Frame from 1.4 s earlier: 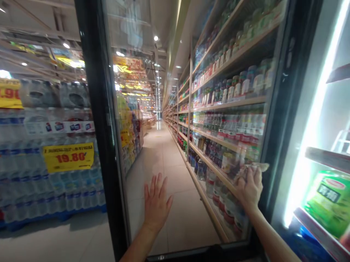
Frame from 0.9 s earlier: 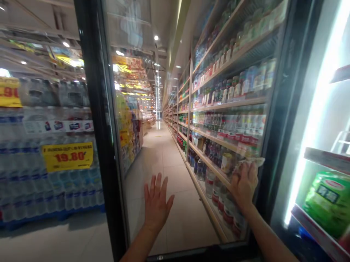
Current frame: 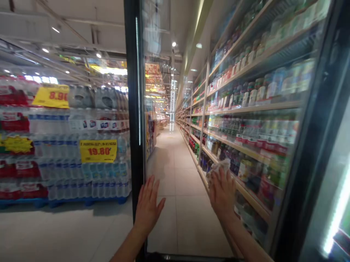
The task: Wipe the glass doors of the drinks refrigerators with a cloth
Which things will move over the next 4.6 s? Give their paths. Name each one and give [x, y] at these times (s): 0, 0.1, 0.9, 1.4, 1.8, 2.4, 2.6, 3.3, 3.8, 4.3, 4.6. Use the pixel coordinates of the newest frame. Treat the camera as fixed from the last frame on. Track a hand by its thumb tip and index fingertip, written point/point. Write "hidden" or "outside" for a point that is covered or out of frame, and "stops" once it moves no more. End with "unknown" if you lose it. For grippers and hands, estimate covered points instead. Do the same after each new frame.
white cleaning cloth: [220, 170] [198, 177] [190, 172] [221, 162] [236, 162] [237, 162] [281, 167] [262, 157] [269, 153] [285, 151] [219, 152]
left hand: [162, 196]/[159, 181] [159, 198]/[157, 183] [147, 194]/[143, 180] [160, 186]/[157, 173] [173, 179]/[170, 165] [186, 177]/[183, 162] [188, 176]/[184, 162] [188, 177]/[185, 162] [187, 173]/[185, 158] [185, 168]/[183, 154] [185, 168]/[183, 154]
right hand: [209, 188]/[205, 176] [198, 194]/[191, 183] [185, 189]/[179, 178] [208, 178]/[208, 166] [221, 177]/[220, 165] [234, 176]/[232, 165] [266, 176]/[271, 163] [249, 169]/[252, 157] [251, 164]/[257, 151] [269, 159]/[275, 147] [227, 167]/[219, 159]

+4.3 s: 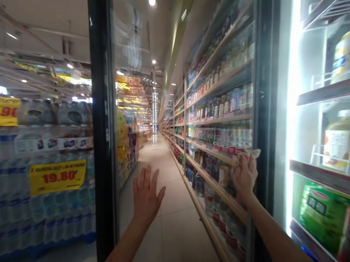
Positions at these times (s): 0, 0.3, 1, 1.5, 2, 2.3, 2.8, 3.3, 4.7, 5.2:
white cleaning cloth: [247, 157] [195, 164] [210, 153] [200, 152] [219, 146] [218, 144] [217, 139] [237, 137] [195, 133] [186, 131]
left hand: [161, 185]/[158, 170] [161, 185]/[158, 170] [150, 184]/[144, 169] [150, 175]/[143, 160] [154, 173]/[147, 159] [159, 165]/[150, 150] [158, 163]/[150, 149] [159, 163]/[152, 148] [161, 154]/[155, 139] [155, 152]/[147, 136]
right hand: [236, 165]/[239, 154] [202, 177]/[195, 170] [201, 169]/[199, 158] [195, 168]/[192, 159] [212, 161]/[211, 153] [213, 160]/[211, 150] [211, 155]/[209, 146] [225, 148]/[226, 136] [195, 150]/[191, 140] [185, 146]/[181, 136]

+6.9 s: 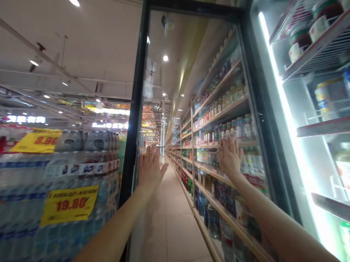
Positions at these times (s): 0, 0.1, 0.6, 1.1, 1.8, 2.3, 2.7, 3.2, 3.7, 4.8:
white cleaning cloth: [230, 140] [229, 145] [242, 137] [232, 133] [236, 133] [220, 132] [247, 140] [198, 135] [179, 138] [235, 123]
left hand: [165, 162]/[158, 149] [165, 162]/[158, 148] [166, 161]/[158, 148] [170, 155]/[165, 142] [171, 151]/[165, 139] [171, 153]/[165, 140] [172, 152]/[166, 139] [155, 162]/[152, 147] [142, 159]/[136, 144] [178, 149]/[173, 136]
right hand: [217, 150]/[217, 141] [220, 153]/[219, 143] [230, 145]/[231, 136] [219, 142]/[218, 132] [225, 143]/[225, 134] [211, 147]/[211, 137] [232, 145]/[234, 136] [187, 146]/[187, 137] [175, 154]/[172, 145] [225, 133]/[225, 126]

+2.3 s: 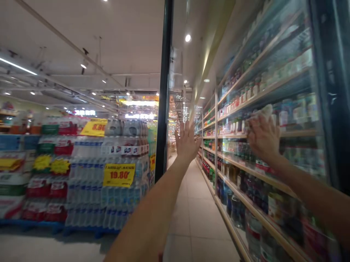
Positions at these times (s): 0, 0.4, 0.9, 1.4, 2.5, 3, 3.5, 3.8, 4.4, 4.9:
white cleaning cloth: [261, 116] [304, 126] [232, 120] [209, 123] [286, 104] [275, 112] [300, 120] [234, 128] [307, 129] [282, 136]
left hand: [201, 138]/[194, 125] [202, 137]/[195, 125] [185, 146]/[181, 132] [174, 142]/[168, 128] [208, 135]/[203, 122] [203, 129]/[197, 118] [209, 136]/[204, 122] [209, 138]/[203, 124] [212, 145]/[207, 131] [211, 155]/[208, 141]
right hand: [247, 134]/[247, 123] [277, 132]/[282, 121] [218, 132]/[218, 123] [204, 139]/[201, 130] [269, 118]/[269, 109] [257, 125]/[257, 114] [274, 131]/[279, 119] [236, 142]/[231, 132] [281, 138]/[286, 127] [262, 151]/[262, 138]

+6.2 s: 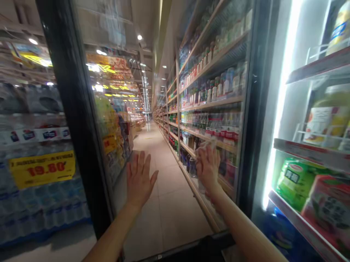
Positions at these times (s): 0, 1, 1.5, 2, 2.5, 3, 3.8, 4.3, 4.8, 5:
white cleaning cloth: [207, 148] [220, 162] [182, 184] [189, 186] [178, 189] [141, 185] [126, 198] [119, 170] [99, 172] [110, 128]
left hand: [155, 171]/[149, 155] [154, 183]/[150, 169] [154, 191]/[151, 176] [148, 204]/[147, 190] [142, 211]/[140, 196] [122, 218]/[117, 202] [92, 228]/[83, 212] [96, 203]/[82, 188] [85, 181]/[65, 164] [88, 171]/[70, 152]
right hand: [198, 163]/[196, 151] [209, 173]/[212, 161] [189, 196]/[180, 186] [196, 200]/[188, 189] [190, 196]/[179, 188] [149, 202]/[135, 199] [140, 213]/[124, 213] [126, 196]/[115, 190] [107, 182]/[95, 175] [114, 156]/[104, 147]

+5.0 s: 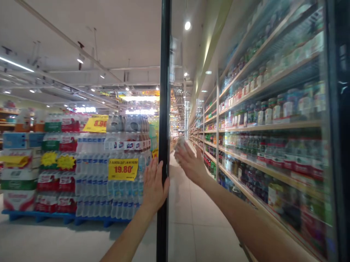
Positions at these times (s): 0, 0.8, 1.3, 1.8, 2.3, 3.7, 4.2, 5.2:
white cleaning cloth: [180, 146] [192, 129] [214, 151] [309, 157] [300, 147] [235, 127] [206, 122] [249, 129]
left hand: [167, 177]/[163, 162] [177, 160]/[173, 144] [195, 162]/[188, 147] [197, 161]/[187, 146] [197, 161]/[187, 146] [196, 150]/[190, 135] [201, 142]/[200, 128] [242, 140]/[246, 125]
right hand: [181, 168]/[175, 160] [190, 148]/[185, 139] [223, 163]/[218, 154] [280, 168]/[278, 156] [280, 160]/[281, 147] [235, 144]/[229, 135] [205, 139]/[200, 127] [261, 141]/[268, 127]

